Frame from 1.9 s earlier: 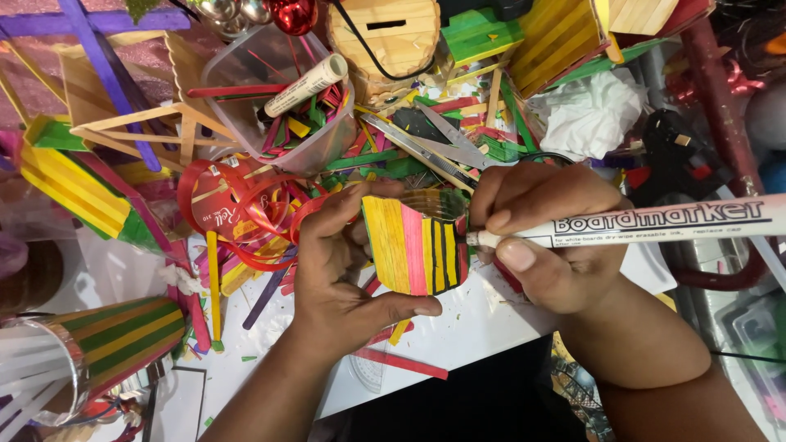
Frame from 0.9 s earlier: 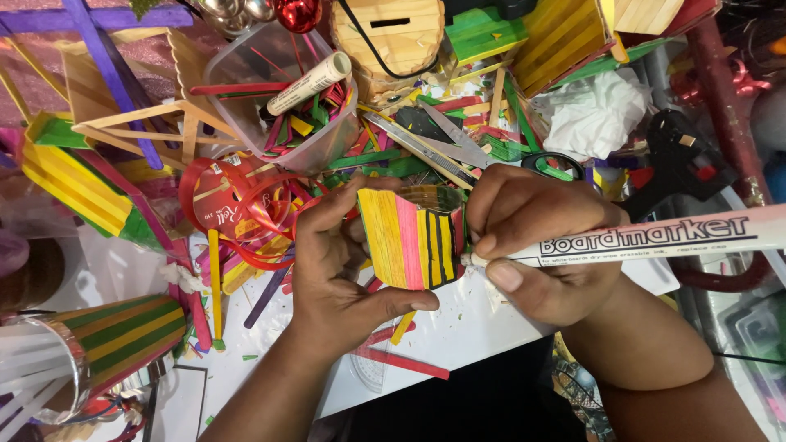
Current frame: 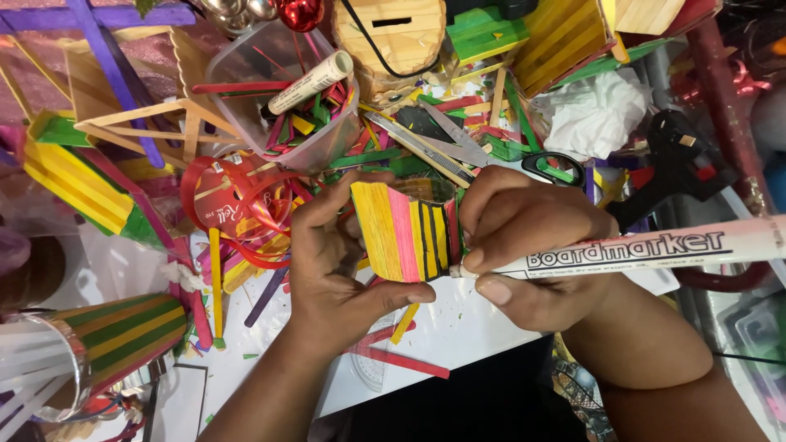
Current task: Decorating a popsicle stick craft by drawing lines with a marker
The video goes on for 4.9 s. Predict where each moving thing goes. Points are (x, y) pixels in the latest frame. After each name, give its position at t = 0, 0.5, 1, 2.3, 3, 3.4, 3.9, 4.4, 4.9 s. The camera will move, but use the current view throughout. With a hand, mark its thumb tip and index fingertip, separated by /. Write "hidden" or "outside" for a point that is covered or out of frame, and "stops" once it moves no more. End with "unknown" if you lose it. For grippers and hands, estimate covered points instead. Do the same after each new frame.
striped popsicle stick cup: (407, 231) (411, 235) (417, 239) (425, 244) (426, 244) (425, 244) (421, 235) (402, 237) (383, 244)
white Snowman board marker: (623, 252) (622, 249) (629, 240) (637, 226) (634, 223) (638, 219) (639, 209) (613, 238) (586, 244)
left hand: (423, 303)/(346, 185) (428, 306)/(349, 199) (436, 312)/(358, 196) (442, 317)/(370, 201) (443, 316)/(369, 201) (441, 317)/(366, 203) (429, 305)/(369, 175) (440, 304)/(354, 174) (376, 276)/(332, 161)
right hand: (482, 282)/(475, 261) (485, 270)/(475, 246) (495, 258)/(482, 230) (512, 237)/(509, 208) (507, 235)/(497, 210) (511, 232)/(498, 211) (522, 228)/(525, 202) (495, 252)/(489, 222) (478, 254)/(468, 225)

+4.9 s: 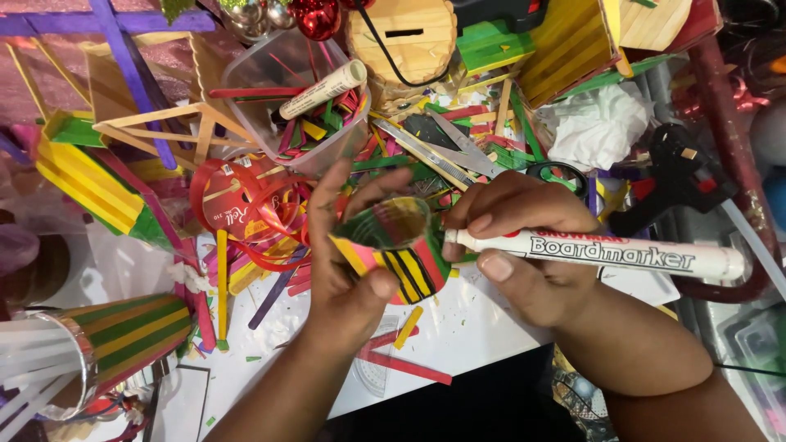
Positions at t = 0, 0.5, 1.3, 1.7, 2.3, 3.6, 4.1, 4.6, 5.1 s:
striped popsicle stick cup: (393, 248) (381, 243) (379, 255) (377, 255) (378, 256) (377, 259) (379, 259) (380, 261) (385, 263)
white Snowman board marker: (596, 250) (565, 278) (558, 275) (556, 291) (554, 291) (555, 290) (560, 286) (557, 289) (559, 270)
left hand: (388, 279)/(343, 166) (377, 268)/(367, 189) (375, 286)/(367, 193) (360, 279)/(378, 201) (366, 282)/(380, 203) (359, 289)/(378, 206) (358, 287)/(378, 207) (361, 286)/(382, 204) (338, 271)/(391, 197)
right hand: (489, 259)/(479, 230) (471, 274)/(468, 235) (463, 277)/(460, 249) (466, 289)/(462, 258) (461, 291)/(456, 257) (460, 292)/(451, 262) (464, 283)/(455, 252) (460, 292)/(448, 261) (476, 278)/(465, 249)

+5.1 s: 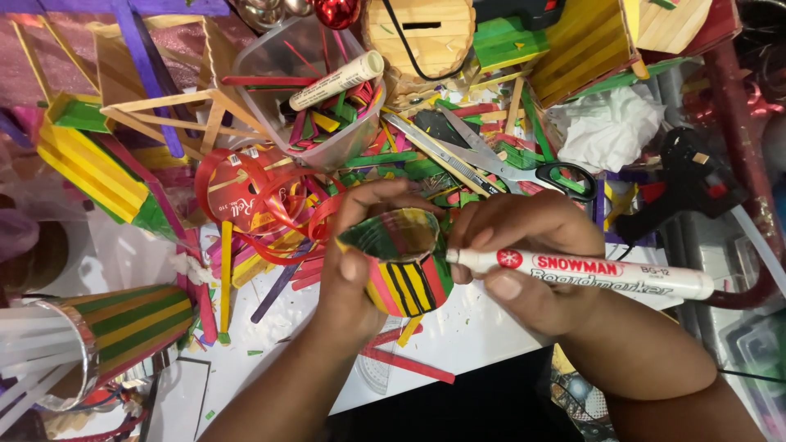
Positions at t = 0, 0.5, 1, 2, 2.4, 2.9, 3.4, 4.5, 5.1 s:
white Snowman board marker: (580, 271) (597, 247) (594, 246) (598, 258) (602, 259) (604, 278) (587, 296) (597, 289) (602, 253)
left hand: (353, 266)/(404, 193) (362, 243)/(399, 201) (365, 248)/(403, 201) (374, 247)/(403, 201) (372, 248)/(402, 201) (374, 257)/(389, 196) (382, 251)/(379, 193) (390, 257)/(392, 196) (353, 246)/(405, 186)
right hand: (494, 277)/(482, 248) (494, 262)/(479, 234) (488, 259)/(477, 234) (489, 261)/(479, 235) (490, 265)/(478, 239) (496, 264)/(492, 230) (480, 272)/(473, 242) (485, 270)/(477, 240) (502, 272)/(485, 238)

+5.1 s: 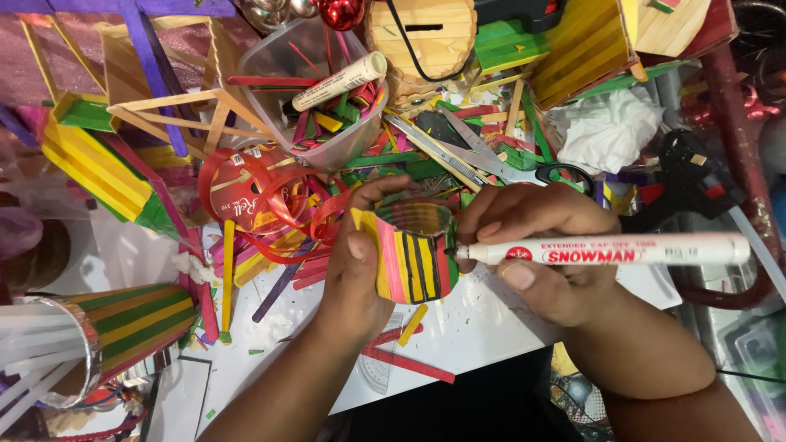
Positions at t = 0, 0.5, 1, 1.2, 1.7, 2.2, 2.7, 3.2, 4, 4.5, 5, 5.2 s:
white Snowman board marker: (602, 250) (594, 267) (595, 267) (596, 267) (594, 266) (590, 262) (610, 199) (581, 238) (580, 250) stops
left hand: (356, 244)/(406, 186) (365, 232)/(406, 191) (367, 230)/(407, 193) (367, 232)/(406, 192) (365, 228)/(407, 191) (360, 227)/(405, 191) (352, 219)/(401, 187) stops
right hand: (503, 270)/(486, 236) (483, 270)/(474, 240) (481, 271)/(478, 244) (483, 268)/(475, 240) (480, 269)/(469, 245) (479, 270)/(473, 245) (540, 223)/(532, 184) (484, 258)/(474, 232) (477, 263)/(471, 237) stops

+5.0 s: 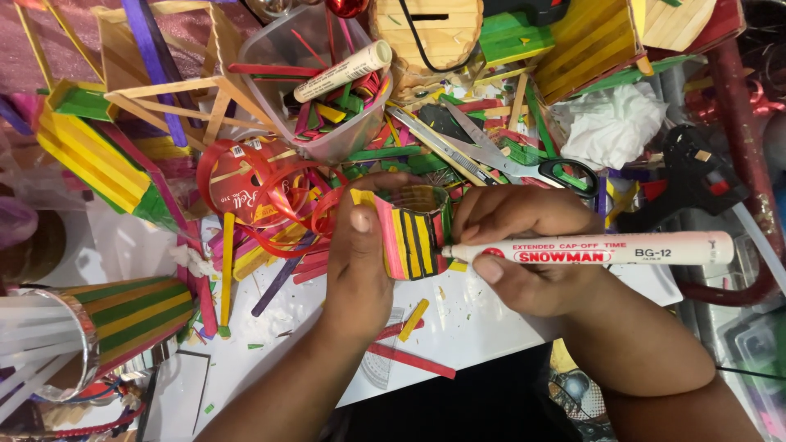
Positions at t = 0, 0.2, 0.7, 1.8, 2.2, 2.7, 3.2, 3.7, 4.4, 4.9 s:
white Snowman board marker: (586, 249) (587, 247) (585, 251) (587, 268) (589, 264) (590, 264) (595, 262) (600, 261) stops
left hand: (356, 214)/(400, 186) (354, 212)/(402, 184) (350, 212)/(400, 184) (347, 207)/(399, 180) (345, 206)/(400, 179) (342, 206)/(397, 177) (344, 204)/(401, 178) (342, 204)/(401, 178) (347, 207)/(405, 180) (350, 209)/(408, 182)
right hand: (478, 261)/(473, 239) (483, 260)/(475, 234) (479, 262)/(474, 236) (474, 283)/(463, 261) (476, 277)/(467, 256) (479, 277)/(471, 257) (481, 277)/(475, 256) (485, 273)/(478, 253) stops

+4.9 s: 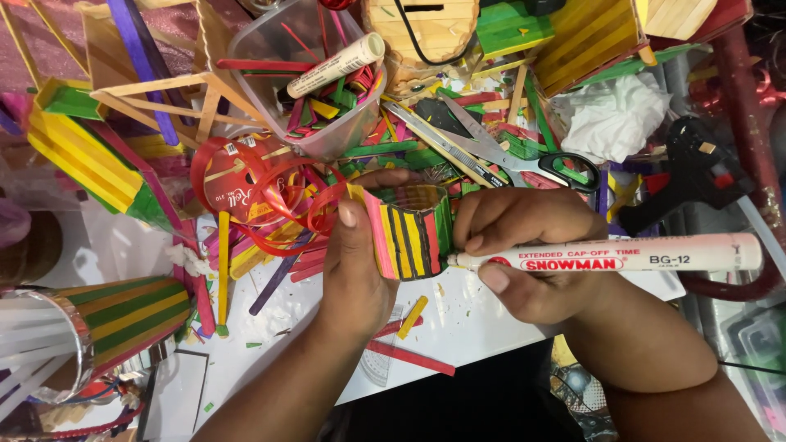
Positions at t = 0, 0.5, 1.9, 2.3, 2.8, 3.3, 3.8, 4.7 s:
white Snowman board marker: (603, 255) (610, 251) (617, 239) (610, 239) (612, 239) (611, 241) (607, 252) (606, 263)
left hand: (343, 208)/(404, 179) (347, 213)/(407, 183) (358, 220)/(407, 186) (361, 228)/(412, 187) (357, 222)/(408, 185) (351, 216)/(407, 183) (347, 212)/(406, 180) (339, 213)/(403, 180)
right hand: (482, 269)/(479, 249) (490, 263)/(475, 241) (503, 250)/(493, 218) (503, 247)/(490, 218) (504, 243)/(492, 214) (497, 255)/(484, 230) (487, 267)/(484, 249) (486, 276)/(477, 255)

